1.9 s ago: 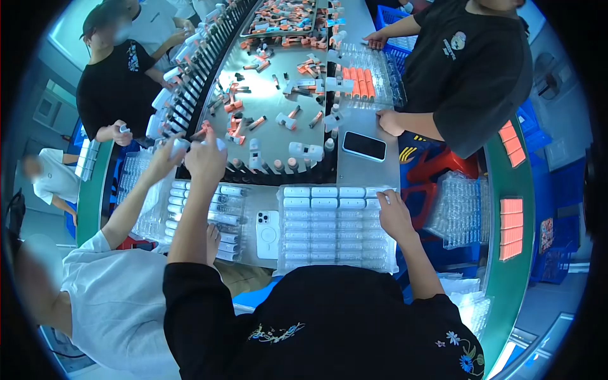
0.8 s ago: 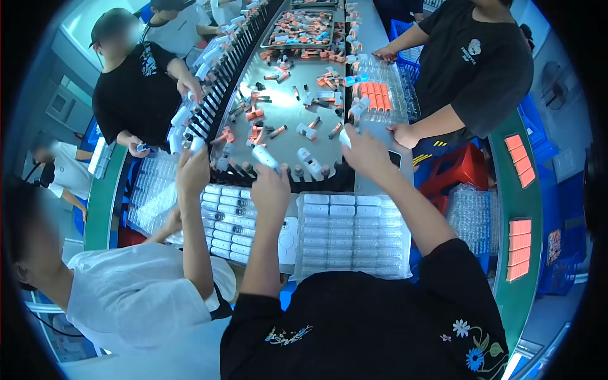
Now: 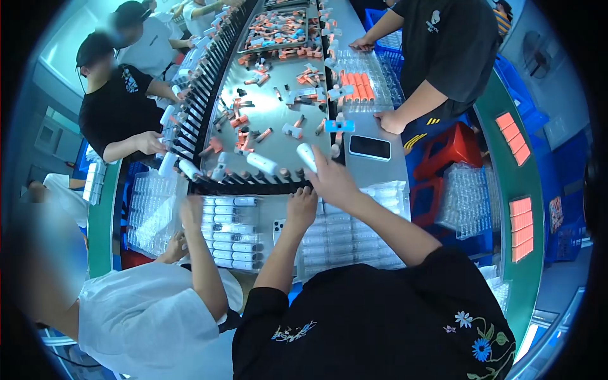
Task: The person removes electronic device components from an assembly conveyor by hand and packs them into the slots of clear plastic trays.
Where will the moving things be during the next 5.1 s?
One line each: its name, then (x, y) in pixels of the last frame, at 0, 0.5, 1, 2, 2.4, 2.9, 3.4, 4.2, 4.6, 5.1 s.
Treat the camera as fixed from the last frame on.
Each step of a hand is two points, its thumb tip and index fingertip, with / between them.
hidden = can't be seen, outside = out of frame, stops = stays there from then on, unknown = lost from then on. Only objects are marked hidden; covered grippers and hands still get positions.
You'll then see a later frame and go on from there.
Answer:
white device shell: (336, 194) (336, 194) (336, 194) (336, 194) (336, 194) (336, 195) (336, 196) (295, 150) hidden hidden
white device shell: hidden (332, 146) (299, 148) hidden hidden hidden hidden hidden hidden hidden
white device shell: (362, 192) (362, 193) (371, 159) (366, 178) (346, 136) hidden hidden hidden hidden hidden
white device shell: hidden hidden hidden (303, 152) (275, 193) hidden hidden hidden hidden hidden
left hand: (311, 203)/(313, 197) (335, 154)/(317, 132) (314, 153)/(297, 148) (311, 153)/(299, 150) (279, 182)/(278, 191) (253, 148)/(248, 150) (287, 209)/(278, 200) (315, 243)/(296, 229) (307, 252)/(293, 237) (277, 280)/(274, 265)
right hand: (311, 173)/(316, 150) (372, 199)/(365, 186) (379, 171)/(371, 140) (367, 182)/(371, 173) (345, 137)/(351, 123) (288, 166)/(285, 157) (340, 203)/(336, 197) (298, 167)/(283, 151) (289, 220)/(292, 206) (301, 170)/(297, 151)

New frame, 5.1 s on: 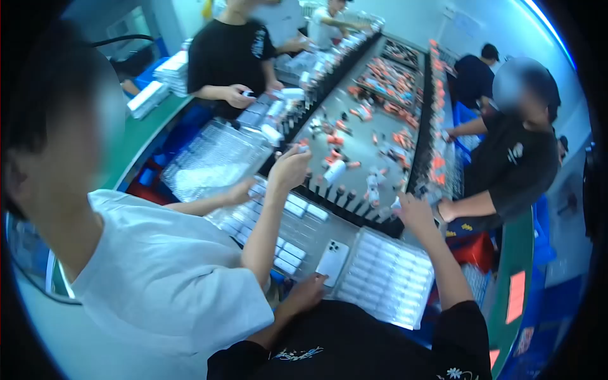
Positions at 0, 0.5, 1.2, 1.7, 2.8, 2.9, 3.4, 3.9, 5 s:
clear plastic tray: (385, 277) (385, 277) (389, 286) (411, 307) outside outside outside hidden hidden
white device shell: hidden hidden hidden hidden (344, 294) (347, 295) (412, 253) (390, 197) hidden
white device shell: hidden hidden hidden hidden (400, 317) (400, 317) (400, 318) (456, 235) (422, 264)
left hand: (322, 291)/(325, 278) (335, 288)/(330, 290) (330, 290)/(328, 289) (330, 281)/(323, 279) (343, 299)/(354, 288) (350, 298)/(357, 290) (413, 258)/(412, 234) (395, 204)/(385, 193) (414, 208)/(403, 206)
right hand: (395, 212)/(401, 196) (406, 274)/(416, 265) (427, 309)/(426, 309) (434, 314)/(437, 306) (416, 339)/(424, 331) (405, 324)/(410, 313) (396, 322)/(407, 307) (451, 241)/(459, 224) (416, 263)/(421, 261)

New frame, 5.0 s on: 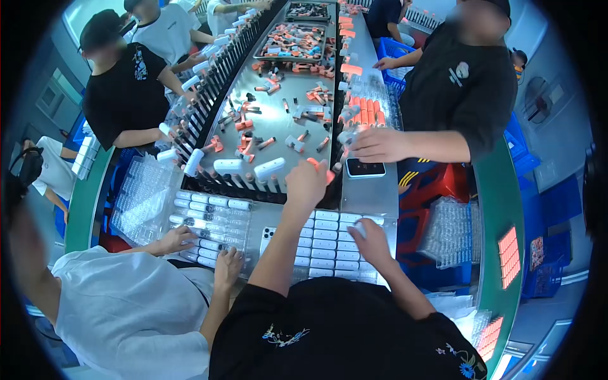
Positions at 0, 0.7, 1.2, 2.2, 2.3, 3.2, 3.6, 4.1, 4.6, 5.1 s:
orange device shell: (323, 171) (325, 235) (380, 194) hidden hidden hidden hidden hidden hidden hidden
white device shell: hidden hidden hidden (340, 225) (344, 181) (274, 169) hidden hidden hidden hidden
white device shell: hidden hidden hidden hidden hidden (315, 159) (346, 220) (349, 139) hidden hidden
white device shell: hidden hidden hidden hidden hidden hidden (314, 176) (276, 171) hidden hidden
left hand: (323, 170)/(310, 172) (331, 238)/(324, 231) (339, 256)/(345, 238) (343, 242)/(335, 210) (343, 196)/(337, 162) (287, 185)/(271, 188) (328, 170)/(318, 181) (296, 189)/(282, 189) (322, 271)/(325, 257) (329, 265)/(332, 247)
right hand: (349, 230)/(357, 225) (326, 160)/(333, 146) (385, 187)/(380, 186) (354, 287)/(350, 271) (349, 287)/(346, 271) (311, 176)/(313, 155) (341, 224)/(347, 217) (350, 143)/(359, 129) (346, 251)/(348, 237) (369, 265)/(369, 257)

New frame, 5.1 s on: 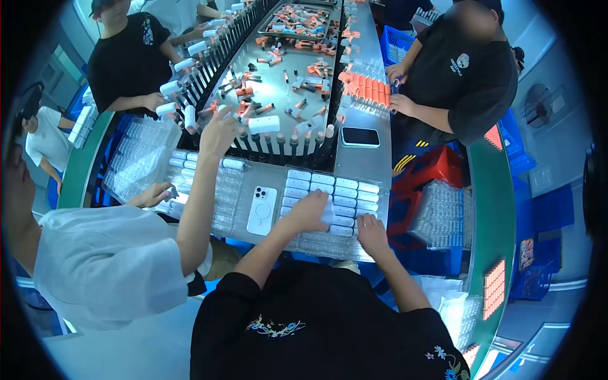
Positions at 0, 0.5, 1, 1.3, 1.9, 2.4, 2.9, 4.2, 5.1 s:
white device shell: (328, 211) (304, 112) hidden hidden hidden hidden hidden hidden hidden
white device shell: hidden (369, 161) (295, 122) (307, 175) (295, 125) hidden hidden hidden hidden
white device shell: hidden hidden (274, 165) (298, 126) hidden hidden hidden hidden hidden
white device shell: hidden hidden hidden hidden hidden hidden (300, 114) (293, 192) (371, 136)
left hand: (320, 223)/(324, 204) (311, 127)/(312, 110) (285, 160)/(275, 157) (307, 123)/(296, 125) (285, 189)/(281, 179) (295, 217)/(297, 207) (290, 120)/(295, 103) (297, 163)/(297, 154) (324, 113)/(315, 97)
right hand: (361, 230)/(361, 221) (374, 176)/(375, 146) (294, 130)/(293, 111) (301, 181)/(306, 163) (288, 129)/(291, 118) (294, 187)/(300, 175) (340, 227)/(340, 215) (303, 131)/(309, 120) (375, 134)/(368, 133)

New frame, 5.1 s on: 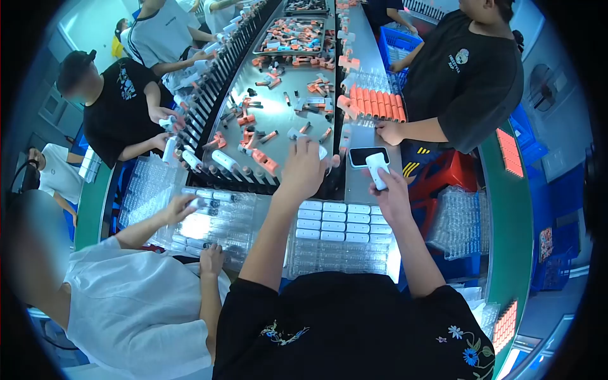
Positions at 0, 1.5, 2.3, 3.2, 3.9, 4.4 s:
white device shell: hidden (322, 223) (325, 221) (317, 158) hidden hidden
white device shell: hidden hidden hidden (366, 151) (306, 192) (327, 163)
left hand: (325, 155)/(313, 138) (325, 231)/(318, 207) (328, 227)/(329, 209) (325, 165)/(312, 154) (292, 175)/(282, 165) (292, 152)/(284, 146)
right hand: (380, 170)/(373, 168) (376, 167)/(385, 160) (366, 233)/(364, 220) (377, 151)/(359, 139) (296, 198)/(312, 187) (329, 169)/(326, 152)

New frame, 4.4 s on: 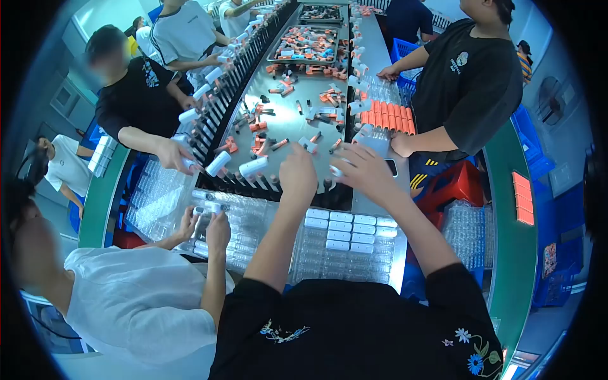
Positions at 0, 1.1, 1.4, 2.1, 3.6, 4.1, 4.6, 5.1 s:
white device shell: hidden (344, 139) (336, 163) hidden hidden hidden hidden hidden
white device shell: hidden (336, 240) (334, 228) (326, 158) hidden hidden hidden hidden
white device shell: (361, 248) (361, 248) (361, 248) (361, 247) (339, 154) (340, 168) hidden hidden
white device shell: (317, 213) (317, 213) (317, 213) (317, 213) (317, 213) (317, 213) (318, 215) (338, 161)
left hand: (303, 159)/(295, 153) (339, 240)/(344, 233) (336, 240)/(331, 211) (327, 178)/(335, 159) (279, 155)/(267, 160) (305, 215)/(306, 208) (321, 218)/(322, 211) (333, 167)/(347, 151)
right hand: (339, 177)/(337, 160) (345, 146)/(351, 136) (329, 172)/(342, 171) (369, 245)/(366, 232) (344, 167)/(330, 152) (333, 178)/(342, 160) (384, 226)/(382, 212) (390, 229)/(383, 213)

